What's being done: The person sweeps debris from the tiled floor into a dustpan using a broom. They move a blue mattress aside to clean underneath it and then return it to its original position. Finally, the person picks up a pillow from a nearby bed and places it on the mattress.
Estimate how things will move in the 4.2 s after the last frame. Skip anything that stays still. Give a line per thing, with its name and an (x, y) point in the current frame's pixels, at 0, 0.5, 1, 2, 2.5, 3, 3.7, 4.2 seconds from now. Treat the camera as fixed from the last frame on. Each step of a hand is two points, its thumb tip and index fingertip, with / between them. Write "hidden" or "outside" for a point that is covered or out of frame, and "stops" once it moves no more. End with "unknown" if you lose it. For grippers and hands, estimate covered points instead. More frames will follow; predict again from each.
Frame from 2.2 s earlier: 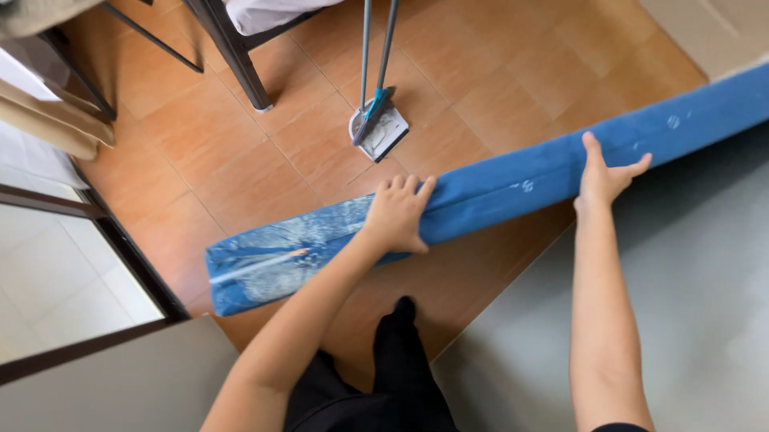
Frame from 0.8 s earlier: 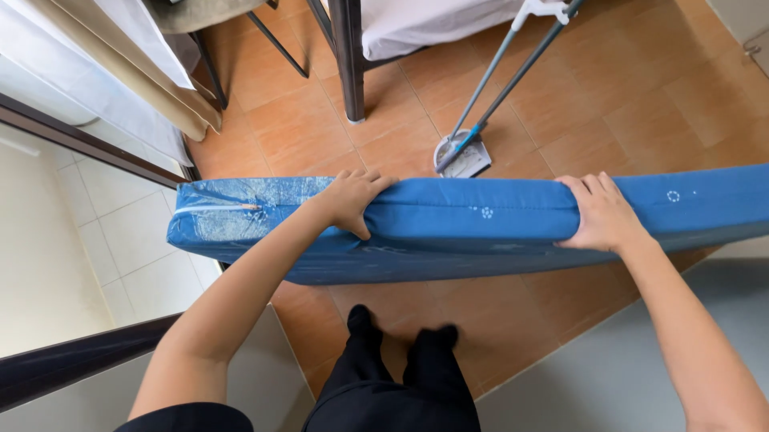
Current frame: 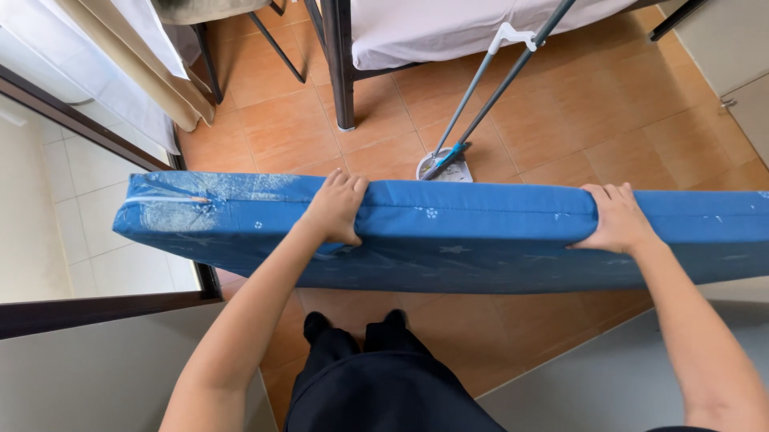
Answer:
blue patterned mattress: (457, 234) (408, 196) (305, 103) (390, 80) (450, 93) (447, 81) (453, 102) (516, 105)
grey and teal broom: (514, 72) (514, 72) (514, 72) (514, 72) (514, 72) (534, 41) (565, 11) outside
white long-handled dustpan: (445, 166) (445, 166) (445, 166) (445, 166) (445, 166) (477, 99) (476, 123) (503, 87)
left hand: (358, 239)/(366, 178) (300, 170)/(318, 119) (193, 61)/(218, 17) (351, 62)/outside (458, 55)/(459, 27) (481, 37)/(468, 39) (494, 53)/(501, 27) (578, 60)/(569, 53)
right hand: (572, 248)/(582, 186) (517, 229)/(534, 180) (377, 154)/(396, 114) (396, 69)/(430, 18) (502, 46)/(519, 56) (509, 53)/(531, 38) (546, 16)/(551, 14) (603, 2)/outside

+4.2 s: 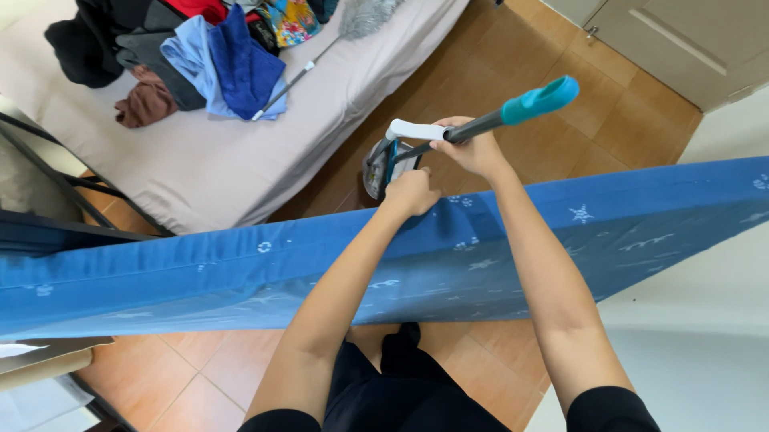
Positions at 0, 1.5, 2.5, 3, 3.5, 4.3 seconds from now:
blue patterned mattress: (402, 264) (549, 266) (568, 238) (576, 240) (560, 215) (503, 420)
grey and teal broom: (451, 136) (669, 166) outside outside outside outside
white long-handled dustpan: (387, 168) (558, 165) (715, 148) (685, 295) (638, 335) (568, 410)
left hand: (440, 192)/(427, 177) (684, 224)/(649, 183) (689, 216)/(681, 163) (664, 208)/(664, 155) (678, 213)/(696, 163) (666, 425)/(686, 415)
right hand: (431, 144)/(433, 129) (658, 173)/(656, 162) outside outside outside outside

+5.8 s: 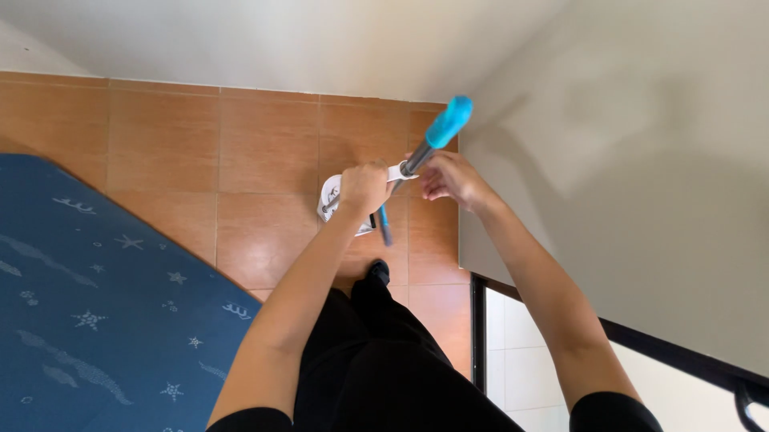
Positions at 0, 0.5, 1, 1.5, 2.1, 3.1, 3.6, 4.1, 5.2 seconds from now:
grey and teal broom: (406, 172) (418, 206) (417, 192) (403, 172) (418, 159) (471, 131) (488, 142) (426, 215) (464, 269)
white long-handled dustpan: (339, 204) (347, 235) (343, 255) (322, 247) (342, 254) (362, 241) (328, 196) (319, 203) (319, 201)
left hand: (394, 177)/(381, 176) (411, 216)/(398, 215) (406, 206)/(392, 206) (391, 187)/(376, 186) (402, 176)/(391, 177) (378, 197)/(362, 197) (320, 190)/(307, 183) (295, 182)/(280, 182) (269, 164)/(251, 166)
right hand: (425, 159)/(410, 157) (417, 179)/(422, 202) (409, 166)/(413, 186) (389, 139)/(395, 163) (415, 112)/(413, 141) (496, 63)/(495, 95) (497, 107)/(511, 132) (432, 241)/(428, 231) (458, 309)/(461, 303)

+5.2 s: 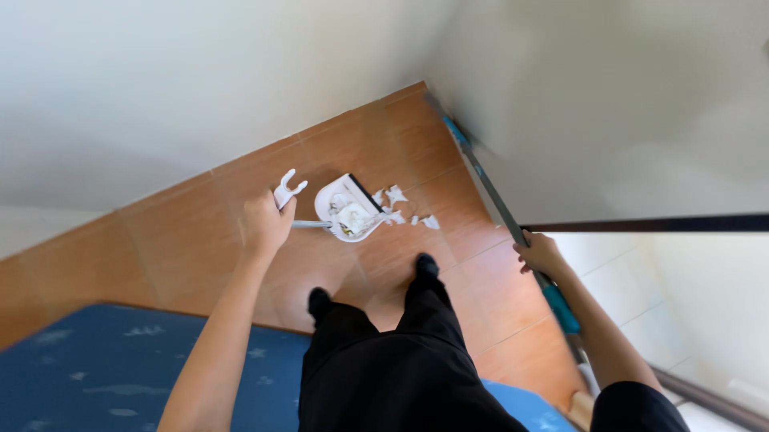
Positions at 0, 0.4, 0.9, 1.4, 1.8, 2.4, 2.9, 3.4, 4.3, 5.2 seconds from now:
grey and teal broom: (502, 210) (410, 233) (439, 245) (524, 321) (498, 312) (475, 247) (432, 201) (455, 164) (437, 160) (512, 177)
white long-handled dustpan: (348, 209) (310, 219) (325, 235) (352, 257) (367, 258) (298, 262) (316, 268) (340, 287) (379, 284) (411, 351)
left hand: (292, 198)/(277, 206) (279, 205)/(263, 208) (287, 217)/(272, 218) (320, 222)/(309, 225) (320, 231)/(308, 232) (265, 250)/(251, 258) (293, 262)/(278, 273) (299, 299)/(288, 319) (348, 339)/(346, 352) (364, 377)/(356, 392)
right hand: (513, 248)/(513, 242) (411, 271)/(415, 261) (432, 275)/(436, 277) (539, 392)/(546, 371) (481, 347)/(487, 341) (513, 274)/(505, 273) (444, 216)/(449, 220) (518, 170)/(503, 162) (499, 164)/(479, 159) (555, 172)/(549, 175)

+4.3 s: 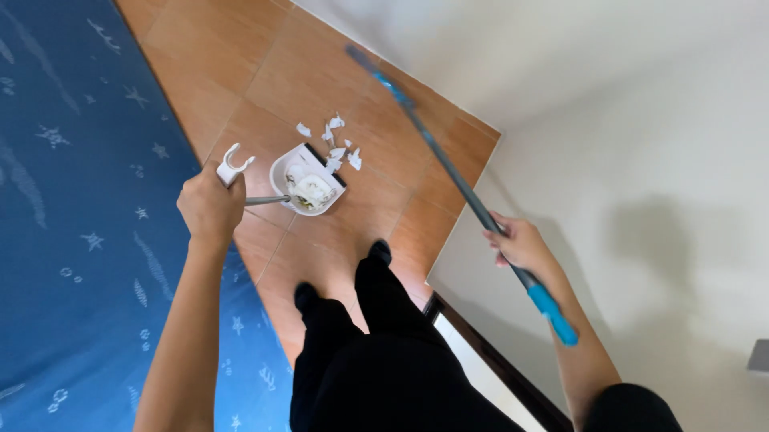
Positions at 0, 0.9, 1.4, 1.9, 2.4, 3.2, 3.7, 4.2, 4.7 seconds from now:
grey and teal broom: (457, 178) (478, 254) (371, 245) (417, 179) (421, 97) (383, 70) (340, 34) outside (254, 46)
white long-handled dustpan: (306, 181) (260, 244) (232, 250) (228, 254) (283, 196) (277, 168) (233, 182) (209, 133) (245, 157)
left hand: (237, 175)/(223, 181) (210, 210)/(192, 210) (196, 221)/(183, 220) (166, 222)/(154, 222) (231, 180)/(219, 190) (209, 166)/(202, 183) (175, 172)/(173, 189) (176, 170)/(176, 190) (235, 231)/(236, 245)
right hand: (484, 235)/(480, 217) (505, 289)/(499, 287) (379, 242)/(371, 243) (455, 189)/(455, 197) (423, 116)/(429, 123) (398, 96)/(403, 98) (385, 18)/(379, 23) outside (294, 47)/(293, 45)

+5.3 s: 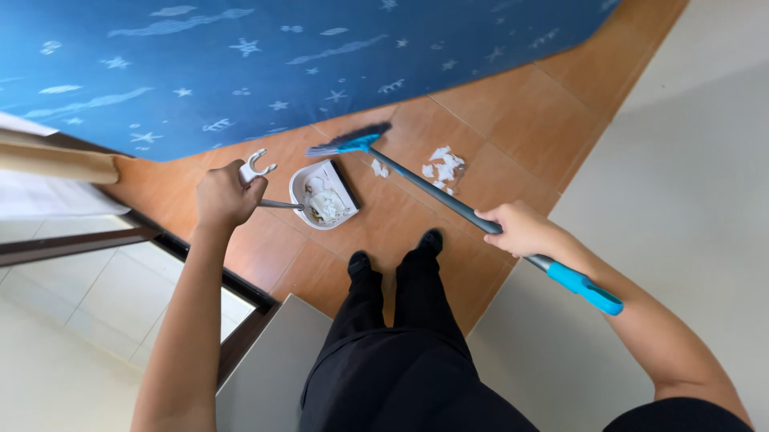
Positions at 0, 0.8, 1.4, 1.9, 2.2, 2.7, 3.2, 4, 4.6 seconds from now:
grey and teal broom: (445, 198) (503, 215) (631, 201) (503, 238) (512, 249) (555, 241) (463, 233) (540, 233) (440, 228)
white long-handled dustpan: (323, 196) (335, 237) (442, 200) (431, 214) (414, 211) (377, 208) (356, 215) (340, 205) (333, 204)
white paper scraps: (442, 167) (442, 167) (442, 167) (436, 179) (397, 192) (373, 187) (356, 199) (350, 189) (344, 192)
left hand: (258, 179)/(247, 182) (293, 211)/(280, 218) (429, 165)/(408, 165) (446, 145)/(421, 147) (418, 154)/(396, 157) (354, 159)/(335, 160) (385, 161)/(367, 159) (298, 151)/(283, 155) (352, 162)/(333, 156)
right hand: (486, 238)/(473, 211) (535, 245)/(523, 227) (643, 239)/(642, 224) (515, 275)/(512, 264) (540, 278)/(532, 262) (585, 287)/(581, 271) (472, 247)/(472, 253) (595, 265)/(581, 258) (459, 232)/(458, 239)

